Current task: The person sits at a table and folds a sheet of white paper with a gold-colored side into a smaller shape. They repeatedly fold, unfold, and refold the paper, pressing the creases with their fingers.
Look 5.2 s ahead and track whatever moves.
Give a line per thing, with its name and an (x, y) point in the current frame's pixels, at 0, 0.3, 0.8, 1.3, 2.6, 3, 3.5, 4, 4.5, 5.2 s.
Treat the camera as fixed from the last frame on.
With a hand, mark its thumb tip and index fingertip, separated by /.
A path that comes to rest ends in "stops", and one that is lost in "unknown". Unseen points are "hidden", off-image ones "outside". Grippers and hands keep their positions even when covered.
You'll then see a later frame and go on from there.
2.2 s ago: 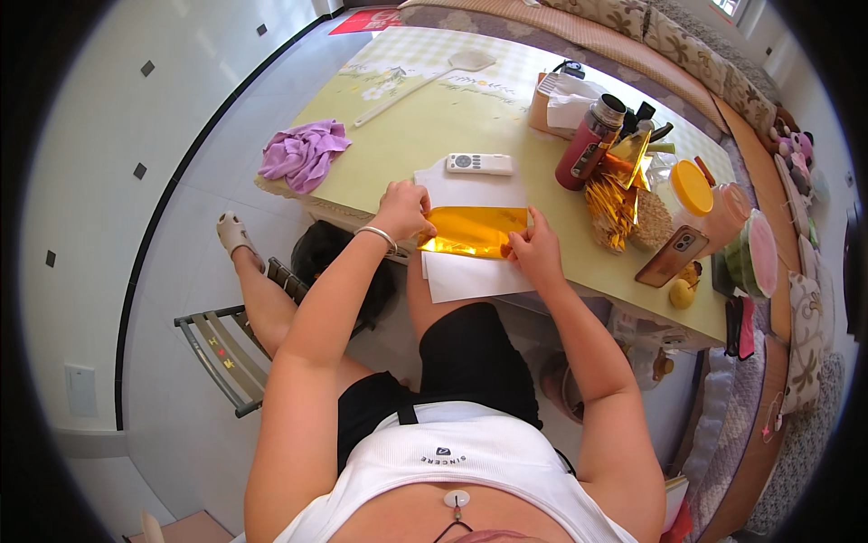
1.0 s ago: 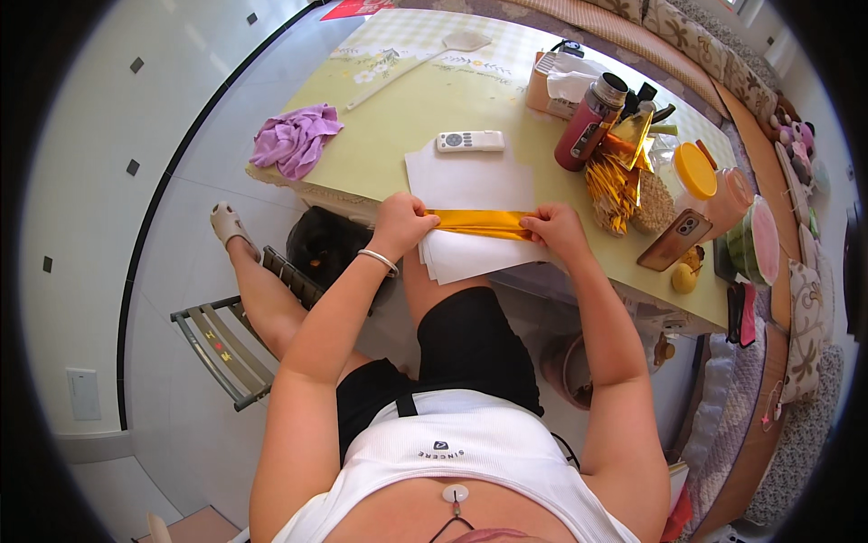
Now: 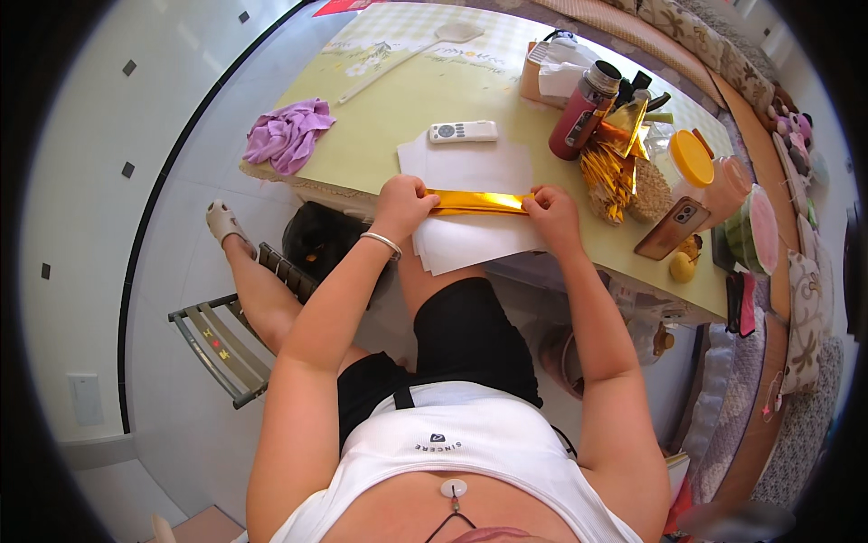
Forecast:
gold foil paper sheet with white back: (480, 204) (482, 207) (482, 209) (481, 209) (475, 190) (476, 209) (449, 238) (440, 241) (477, 217) (471, 204)
left hand: (435, 201)/(422, 202) (438, 205)/(425, 204) (439, 216)/(431, 208) (458, 217)/(468, 216) (441, 211)/(448, 202) (415, 187)/(424, 182) (431, 180)/(453, 172) (475, 338)/(474, 266) (434, 253)/(454, 235) (436, 205)/(426, 191)
right hand: (526, 201)/(535, 206) (528, 201)/(538, 206) (528, 203)/(537, 204) (497, 226)/(493, 197) (499, 213)/(493, 195) (524, 235)/(522, 212) (503, 252)/(483, 223) (497, 267)/(481, 242) (505, 262)/(499, 252) (503, 199)/(514, 202)

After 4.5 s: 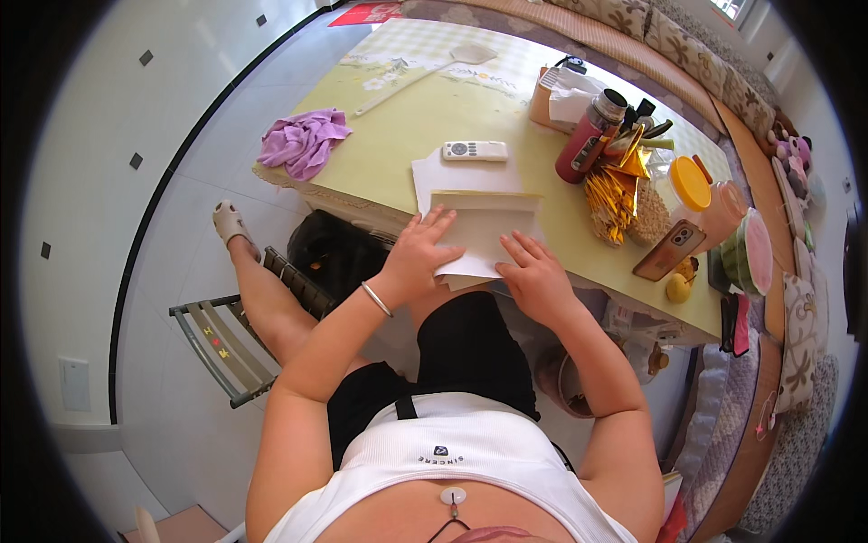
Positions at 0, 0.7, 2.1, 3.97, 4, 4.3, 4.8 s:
gold foil paper sheet with white back: (484, 233) (479, 221) (487, 204) stops
left hand: (441, 266)/(462, 250) (445, 220)/(436, 207) (470, 235)/(474, 209) (470, 230)/(476, 225) (473, 229)/(480, 222) (458, 211)/(463, 193) (455, 206)/(458, 195)
right hand: (509, 277)/(504, 268) (509, 218)/(520, 222) (519, 241)/(520, 225) (501, 241)/(503, 231) (495, 240)/(500, 233) (493, 227)/(501, 229) (493, 224)/(490, 207)

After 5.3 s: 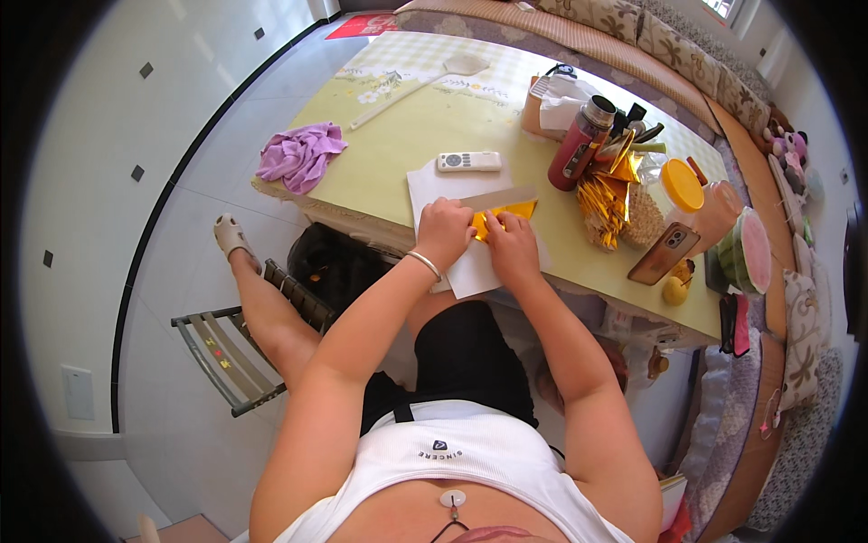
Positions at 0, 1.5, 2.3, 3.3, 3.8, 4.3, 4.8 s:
gold foil paper sheet with white back: (491, 213) (488, 223) (458, 231) (436, 254) (430, 261) (428, 266) (446, 275)
left hand: (470, 233)/(468, 221) (450, 229)/(452, 222) (408, 235)/(399, 226) (375, 264)/(380, 254) (371, 274)/(373, 264) (373, 279)/(363, 255) (394, 289)/(394, 284)
right hand: (491, 234)/(489, 212) (531, 232)/(532, 224) (509, 254)/(510, 247) (497, 282)/(496, 275) (494, 276)/(493, 272) (486, 278)/(483, 264) (492, 281)/(490, 275)

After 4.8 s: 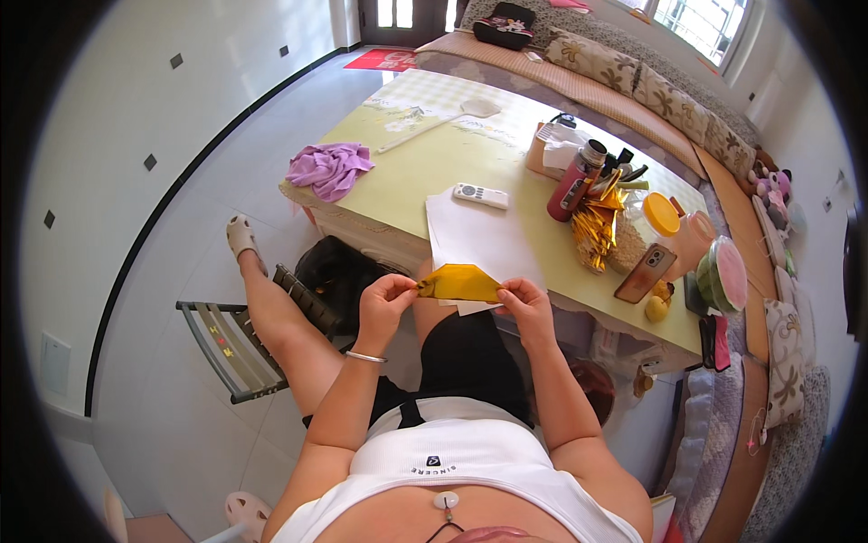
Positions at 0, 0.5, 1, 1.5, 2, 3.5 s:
gold foil paper sheet with white back: (460, 282) (455, 296) (461, 282) (471, 295) (472, 297) (535, 267)
left hand: (413, 291)/(413, 286) (418, 296)/(420, 292) (417, 294)/(417, 289) (436, 316)/(435, 311) (437, 317)/(435, 313) (421, 344)/(419, 350)
right hand: (499, 291)/(497, 286) (495, 298)/(490, 288) (489, 296)/(482, 286) (483, 296)/(476, 293) (477, 299)/(474, 294) (545, 268)/(545, 261)

